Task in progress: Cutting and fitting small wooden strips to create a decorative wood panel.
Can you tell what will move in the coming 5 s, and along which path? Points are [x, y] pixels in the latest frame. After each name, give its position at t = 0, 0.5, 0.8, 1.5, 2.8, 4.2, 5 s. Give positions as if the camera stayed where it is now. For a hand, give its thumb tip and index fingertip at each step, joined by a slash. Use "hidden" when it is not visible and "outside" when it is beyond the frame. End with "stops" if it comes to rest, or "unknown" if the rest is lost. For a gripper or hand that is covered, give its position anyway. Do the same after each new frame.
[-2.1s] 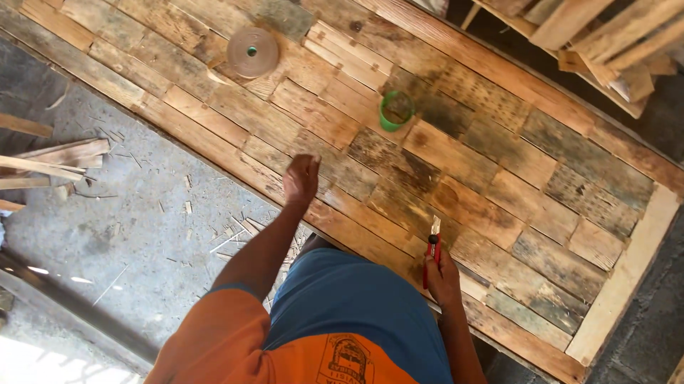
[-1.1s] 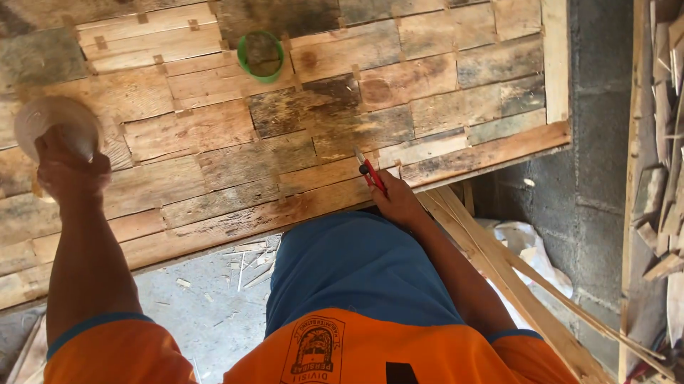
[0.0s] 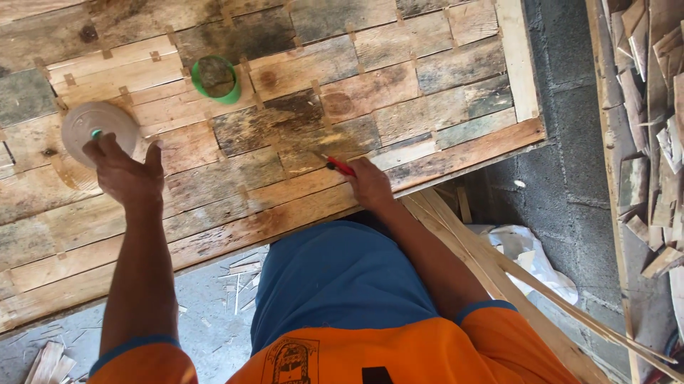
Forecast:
roll of brown tape: [98, 134] [118, 122] [118, 122] [118, 122] hidden hidden hidden
red utility knife: [342, 166] [360, 148] stops
left hand: [158, 149]/[117, 137] [376, 144]/[371, 123] [431, 150]/[439, 122] [434, 145]/[451, 111] [438, 146]/[453, 113] stops
right hand: [347, 177]/[349, 168] [453, 121]/[457, 109] [478, 105]/[482, 79] [483, 106]/[490, 74] [482, 103]/[488, 95] stops

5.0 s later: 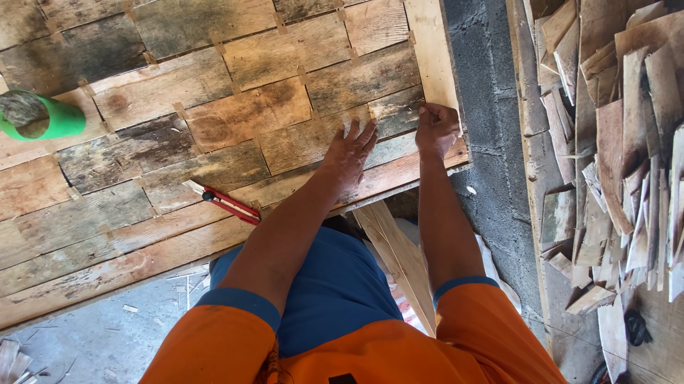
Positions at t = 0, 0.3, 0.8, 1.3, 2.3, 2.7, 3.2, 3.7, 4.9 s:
thin wooden strip: hidden hidden hidden hidden hidden hidden [517, 84] [398, 93] [348, 170]
left hand: [360, 175]/[379, 133] [357, 174]/[379, 132] [353, 174]/[377, 131] [354, 173]/[378, 129] [360, 175]/[376, 130] [362, 178]/[380, 127] [359, 180]/[379, 128] [359, 157]/[358, 129] [351, 173]/[335, 158]
right hand: [422, 111]/[426, 108] [427, 111]/[427, 106] [423, 120]/[424, 113] [422, 119]/[425, 112] [394, 118]/[422, 98] [491, 29]/outside [472, 25]/[471, 22] [343, 126]/[337, 116] [418, 124]/[420, 111]

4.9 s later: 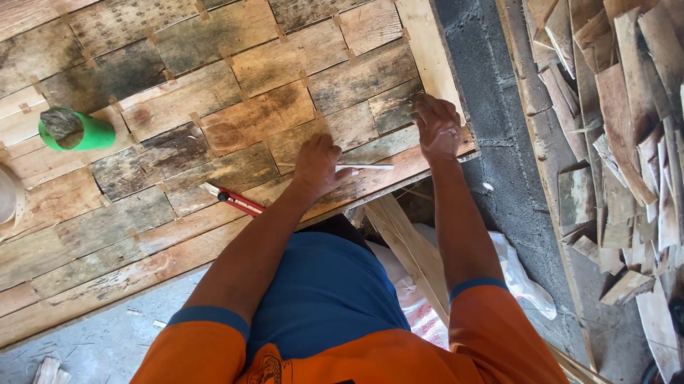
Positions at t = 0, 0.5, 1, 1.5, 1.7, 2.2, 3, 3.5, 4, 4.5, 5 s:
thin wooden strip: [347, 167] [321, 164] [321, 164] [321, 164] [321, 164] [353, 166] [389, 136] [393, 134] [379, 133] stops
left hand: [351, 170]/[335, 157] [372, 160]/[378, 126] [371, 157]/[379, 125] [371, 158]/[378, 125] [364, 160]/[379, 125] [338, 171]/[341, 165] [360, 163]/[363, 158] [364, 158]/[364, 155] [300, 150]/[300, 141] [201, 207]/[198, 202] [172, 213]/[167, 209]
right hand: [416, 118]/[417, 105] [404, 123]/[411, 100] [401, 118]/[411, 100] [408, 119]/[411, 99] [418, 128]/[416, 119] [393, 171]/[392, 167] [432, 130]/[433, 124] [428, 137]/[434, 124] [423, 145]/[426, 132] [249, 203]/[251, 185] [231, 202]/[232, 189]

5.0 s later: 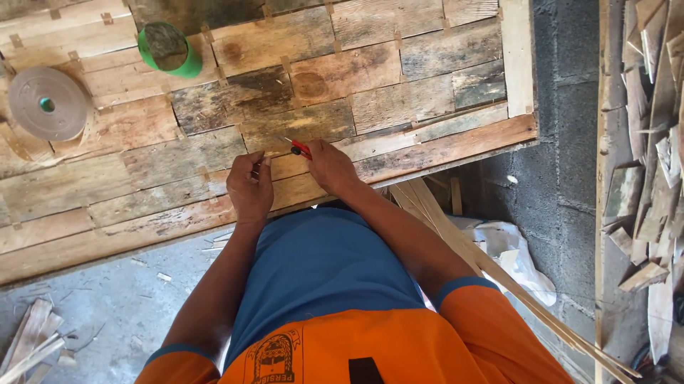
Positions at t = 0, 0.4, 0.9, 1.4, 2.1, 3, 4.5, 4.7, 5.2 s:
red utility knife: [303, 150] [433, 147] [476, 154] [476, 166] [449, 148] [444, 161] [425, 167] [419, 168] [438, 173]
thin wooden strip: [449, 115] [449, 115] [445, 118] [446, 118] [409, 86] [398, 116] [392, 113] [394, 113] [452, 108]
left hand: [268, 159]/[264, 153] [356, 151]/[357, 145] [400, 143]/[407, 136] [406, 139]/[409, 135] [421, 136]/[418, 133] [412, 128]/[408, 133] [381, 99]/[389, 119] [382, 99]/[389, 118] [406, 110]/[405, 123]
right hand: [311, 161]/[314, 148] [431, 156]/[436, 146] [472, 162]/[477, 157] [465, 163]/[471, 167] [436, 146]/[436, 147] [438, 168]/[436, 163] [418, 171]/[416, 165] [415, 171]/[412, 165] [433, 169]/[422, 173]

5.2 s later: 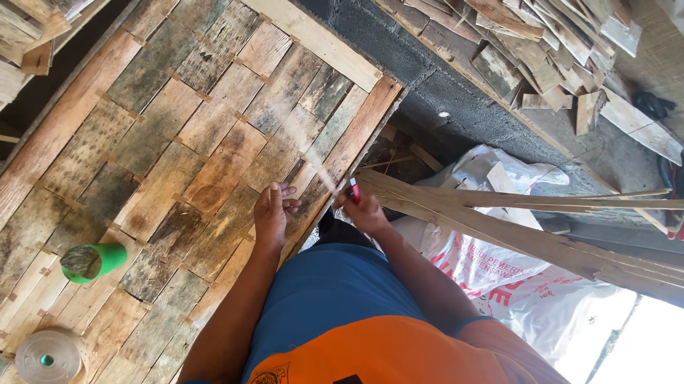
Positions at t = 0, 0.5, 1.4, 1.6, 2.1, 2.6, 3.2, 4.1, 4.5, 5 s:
red utility knife: [354, 192] [498, 153] outside outside outside outside [409, 103] [348, 142] [311, 181] [309, 183]
thin wooden strip: [308, 149] [566, 115] [649, 109] stops
wide pale wooden slat: hidden hidden outside outside outside outside [390, 80] [309, 161] [272, 175] [270, 172]
left hand: [272, 185]/[287, 187] [274, 200]/[278, 203] [276, 195]/[278, 196] [276, 194]/[278, 195] [274, 193]/[275, 195] [273, 194]/[274, 196] [331, 146]/[332, 142] [306, 196]/[303, 193] [291, 198]/[289, 195] [285, 200]/[284, 197]
right hand: [341, 197]/[338, 205] [499, 134]/[496, 136] outside outside outside outside [400, 99]/[387, 102] [332, 152]/[336, 130] [306, 184]/[304, 169] [308, 192]/[305, 165]

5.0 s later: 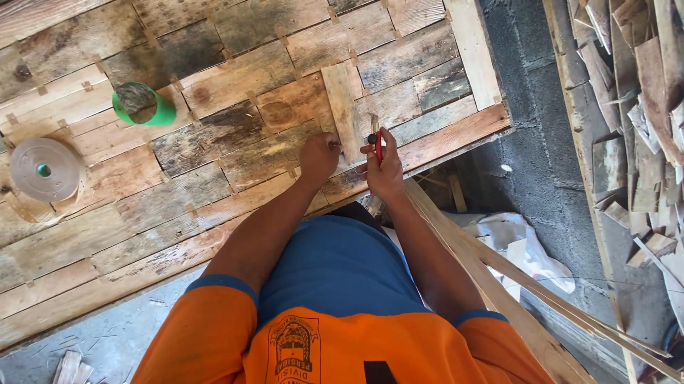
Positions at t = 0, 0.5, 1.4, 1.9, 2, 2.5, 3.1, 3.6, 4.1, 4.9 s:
red utility knife: [377, 146] [339, 104] [334, 87] [333, 87] [332, 88] [332, 88] [333, 90] [333, 89] [332, 88] [336, 101]
left hand: [339, 147]/[339, 144] [340, 154]/[336, 120] [350, 165]/[338, 118] stops
right hand: [372, 154]/[384, 128] [341, 116]/[340, 91] [337, 105]/[337, 76] [334, 107]/[336, 76] [335, 106]/[336, 77] [336, 106]/[337, 77] [338, 106]/[338, 79] [337, 104]/[336, 76] [339, 100]/[336, 77] [342, 113]/[339, 90]

